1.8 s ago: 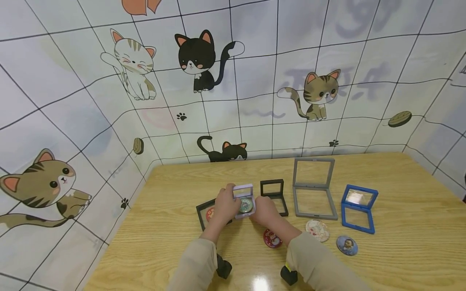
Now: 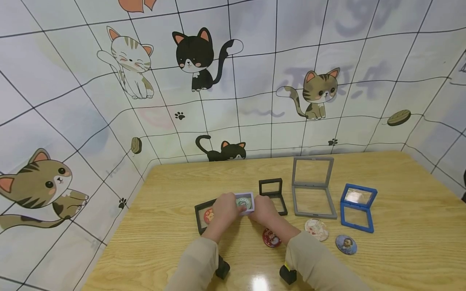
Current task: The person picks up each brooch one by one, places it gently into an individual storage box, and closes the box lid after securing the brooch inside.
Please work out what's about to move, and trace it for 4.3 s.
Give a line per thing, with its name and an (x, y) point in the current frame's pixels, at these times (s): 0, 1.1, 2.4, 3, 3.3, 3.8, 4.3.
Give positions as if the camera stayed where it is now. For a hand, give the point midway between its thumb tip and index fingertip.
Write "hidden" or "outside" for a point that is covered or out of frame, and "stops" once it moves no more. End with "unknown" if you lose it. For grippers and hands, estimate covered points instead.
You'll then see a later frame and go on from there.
dark red round brooch: (272, 237) (272, 237) (273, 239) (274, 239) (274, 236) (275, 230) (275, 219)
left hand: (244, 209) (244, 207) (269, 240) (269, 244) (270, 240) (271, 230) (272, 219)
right hand: (254, 214) (260, 211) (285, 241) (282, 241) (281, 239) (283, 232) (284, 221)

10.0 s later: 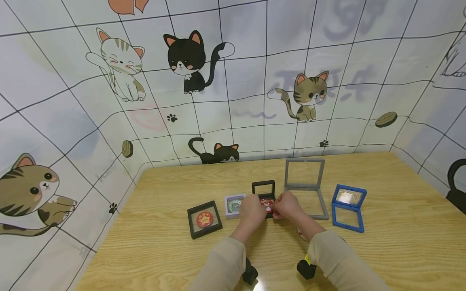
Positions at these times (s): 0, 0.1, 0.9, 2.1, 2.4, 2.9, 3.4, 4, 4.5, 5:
left hand: (264, 209) (264, 210) (265, 210) (260, 188) (261, 189) (264, 196) (264, 199) (265, 206) (267, 211) (268, 210)
right hand: (274, 208) (274, 208) (274, 209) (279, 218) stops

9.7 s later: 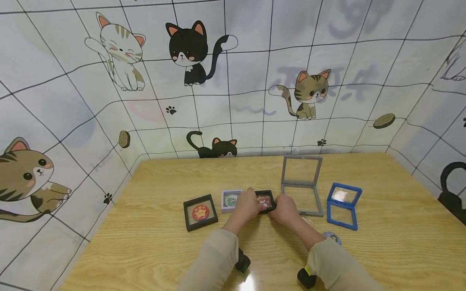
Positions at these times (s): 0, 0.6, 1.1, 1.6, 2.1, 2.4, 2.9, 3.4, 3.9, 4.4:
cream round brooch: (306, 223) (306, 223) (306, 223) (306, 223) (306, 223) (306, 223) (306, 223) (305, 227) (305, 225) (302, 213)
left hand: (263, 202) (261, 200) (261, 201) (262, 203) (263, 206) (267, 206) (293, 222) (302, 231) (300, 227) (295, 215)
right hand: (276, 215) (276, 215) (275, 216) (276, 216) (282, 216) (292, 214) (316, 226) (317, 232) (319, 230) (313, 217)

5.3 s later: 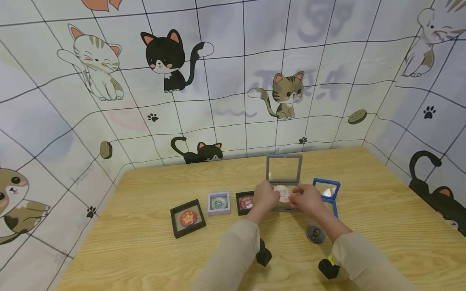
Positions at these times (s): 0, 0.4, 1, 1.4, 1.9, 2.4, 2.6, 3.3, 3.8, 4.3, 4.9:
left hand: (278, 195) (279, 194) (280, 196) (281, 197) (282, 198) (282, 199) (282, 199) (282, 200) (275, 190) (268, 167) (272, 166)
right hand: (294, 196) (294, 195) (294, 195) (295, 197) (294, 198) (294, 197) (294, 197) (295, 201) (299, 203) (296, 211) (297, 211)

